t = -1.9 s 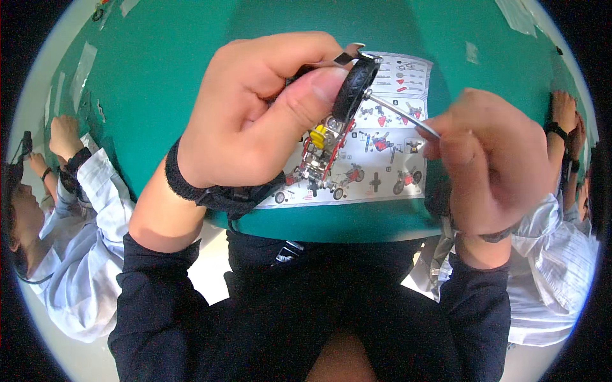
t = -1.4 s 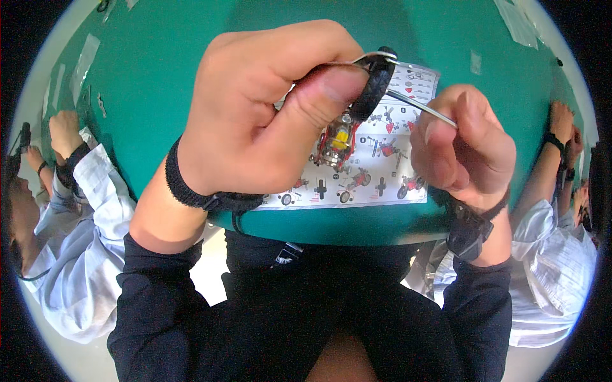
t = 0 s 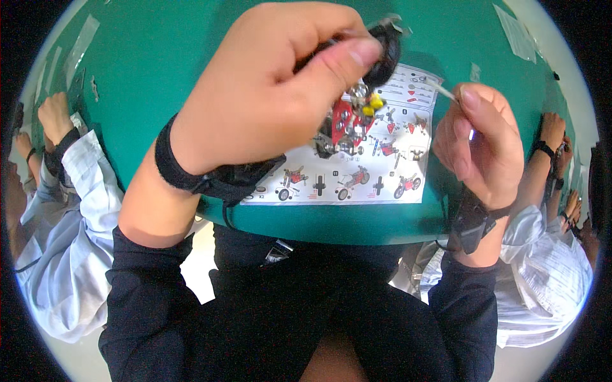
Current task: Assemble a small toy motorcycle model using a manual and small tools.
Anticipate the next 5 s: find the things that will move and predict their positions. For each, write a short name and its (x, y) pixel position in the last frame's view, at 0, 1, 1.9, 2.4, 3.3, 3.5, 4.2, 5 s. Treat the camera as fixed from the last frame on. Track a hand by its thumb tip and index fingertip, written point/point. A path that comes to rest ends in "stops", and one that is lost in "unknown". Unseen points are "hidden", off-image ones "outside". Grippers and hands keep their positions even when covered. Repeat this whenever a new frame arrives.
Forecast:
red toy motorcycle model: (352, 110) (421, 70) (434, 61) (409, 70) (405, 37) (402, 28) (410, 67) (394, 66)
small silver wrench: (382, 25) (335, 5) (346, 96) (350, 97) (360, 98) (360, 98) hidden hidden
thin metal screwdriver key: (446, 93) hidden (413, 122) hidden hidden hidden hidden hidden
left hand: (369, 58)/(351, 70) (345, 18)/(358, 41) (334, 83)/(335, 67) (383, 98)/(375, 66) (337, 14)/(360, 2) (350, 28)/(367, 12) (347, 84)/(363, 35) (360, 89)/(350, 56)
right hand: (465, 86)/(453, 131) (447, 76)/(386, 50) (458, 56)/(424, 39) (446, 65)/(403, 56) (490, 50)/(430, 18) (474, 61)/(430, 17) (410, 98)/(415, 51) (410, 114)/(423, 65)

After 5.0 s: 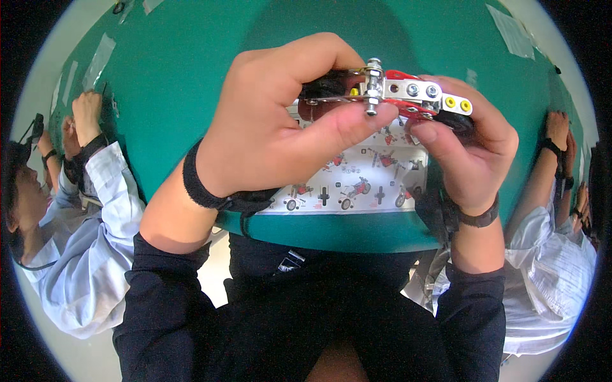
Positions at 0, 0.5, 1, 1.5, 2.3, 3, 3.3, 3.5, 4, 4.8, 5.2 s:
red toy motorcycle model: (397, 93) (397, 91) (397, 107) (403, 111) (410, 106) (419, 96) (417, 106) (419, 101) (421, 97) (410, 91) (369, 55)
left hand: (367, 115)/(357, 86) (377, 109)/(363, 92) (385, 118)/(370, 106) (390, 119)/(372, 117) (384, 85)/(383, 124) (339, 35)/(374, 103) (361, 63)/(367, 128) (388, 96)/(376, 128) (386, 120)/(370, 91) (369, 128)/(362, 65) (375, 91)/(348, 32)
right hand: (413, 135)/(422, 90) (423, 119)/(413, 77) (452, 70)/(391, 86) (445, 80)/(389, 80) (443, 73)/(398, 88) (452, 73)/(430, 107) (453, 70)/(409, 80) (455, 70)/(409, 73) (472, 78)/(411, 72) (441, 100)/(407, 67) (437, 96)/(424, 48)

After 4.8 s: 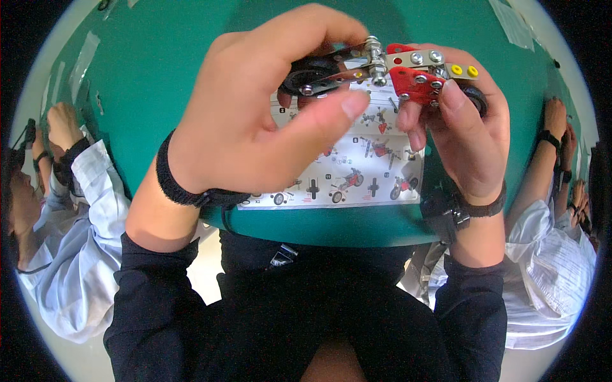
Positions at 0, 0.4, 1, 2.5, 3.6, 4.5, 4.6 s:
red toy motorcycle model: (406, 74) (361, 34) (371, 72) (391, 64) (380, 79) (388, 94) (387, 93)
thin metal screwdriver key: hidden (391, 115) (399, 123) hidden (447, 138) (443, 175) (441, 182)
left hand: (361, 114)/(353, 46) (367, 72)/(336, 8) (356, 94)/(366, 41) (383, 90)/(397, 76) (384, 77)/(367, 96) (395, 89)/(387, 95) (381, 83)/(377, 85)
right hand: (442, 85)/(402, 50) (437, 81)/(421, 30) (417, 140)/(426, 138) (424, 106)/(418, 73) (400, 115)/(430, 59) (385, 126)/(433, 88) (384, 126)/(434, 90)

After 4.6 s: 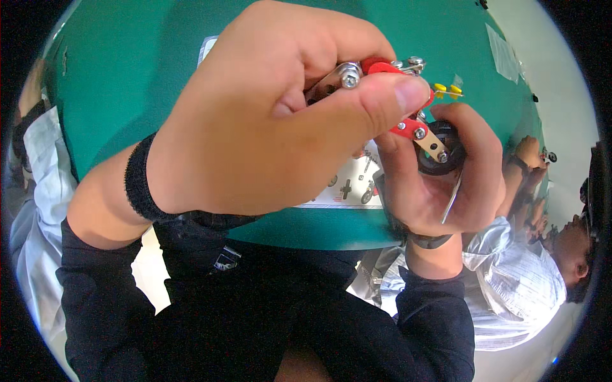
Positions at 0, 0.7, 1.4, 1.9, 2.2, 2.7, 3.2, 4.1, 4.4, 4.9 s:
red toy motorcycle model: (394, 94) (395, 90) (396, 79) (381, 80) (358, 92) (346, 113) (356, 77) (430, 40) (416, 51) (416, 109)
thin metal screwdriver key: (452, 196) (458, 187) (464, 161) (457, 148) (448, 134) (437, 140) (429, 124) (468, 110) (467, 118) (475, 126)
left hand: (401, 82)/(383, 83) (429, 79)/(396, 94) (400, 25)/(394, 77) (371, 34)/(375, 80) (375, 45)/(362, 107) (368, 90)/(347, 142) (367, 69)/(333, 92) (350, 18)/outside (343, 33)/outside (376, 96)/(387, 49)
right hand: (378, 127)/(439, 101) (387, 120)/(441, 96) (389, 115)/(430, 86) (382, 108)/(418, 83) (370, 121)/(396, 83) (356, 144)/(375, 95) (370, 108)/(391, 62) (428, 77)/(427, 68) (427, 83)/(419, 77) (418, 66)/(405, 87)

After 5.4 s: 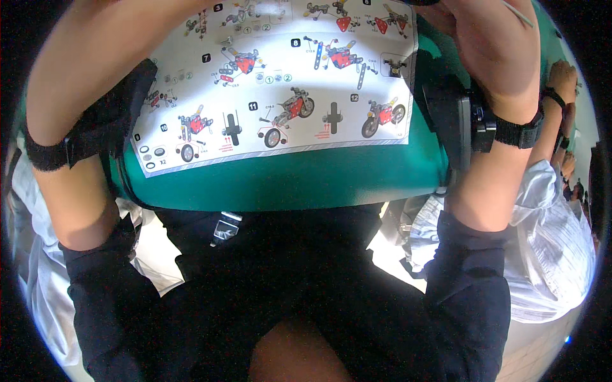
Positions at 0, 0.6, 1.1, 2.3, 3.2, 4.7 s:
thin metal screwdriver key: (516, 13) (526, 46) (492, 33) (469, 78) (463, 109) (487, 59)
left hand: (353, 3)/outside outside unknown
right hand: outside outside (376, 14)/outside (369, 3)/outside (381, 28)/outside (366, 6)/outside

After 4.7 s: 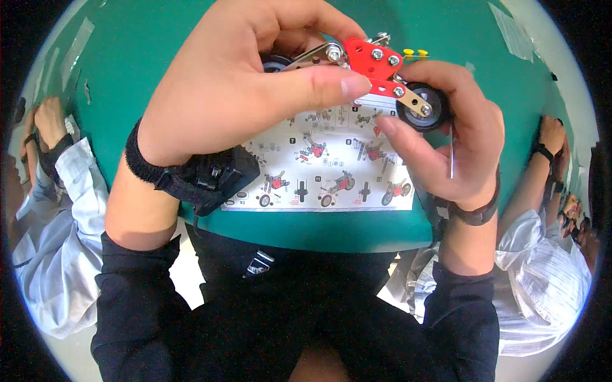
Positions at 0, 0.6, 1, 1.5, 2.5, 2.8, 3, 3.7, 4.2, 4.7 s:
red toy motorcycle model: (371, 65) (375, 71) (370, 83) (381, 121) (352, 37) (347, 34) (354, 39) (356, 46) outside (356, 10)
thin metal screwdriver key: (451, 151) (472, 172) (467, 174) (453, 171) hidden hidden hidden hidden hidden hidden
left hand: (377, 97)/(370, 51) (366, 97)/(357, 27) (366, 153)/(365, 54) (386, 141)/(388, 84) (314, 46)/(320, 42) (306, 43)/(312, 25) (303, 51)/(317, 25) (305, 53)/(314, 29) (341, 10)/outside outside/(321, 21)
right hand: (389, 122)/(405, 73) (399, 137)/(425, 91) (395, 148)/(421, 91) (376, 166)/(393, 91) (432, 43)/(419, 55) (394, 74)/(402, 62) (402, 78)/(414, 58) (399, 76)/(405, 60) (424, 32)/(419, 30) (408, 31)/(404, 34)

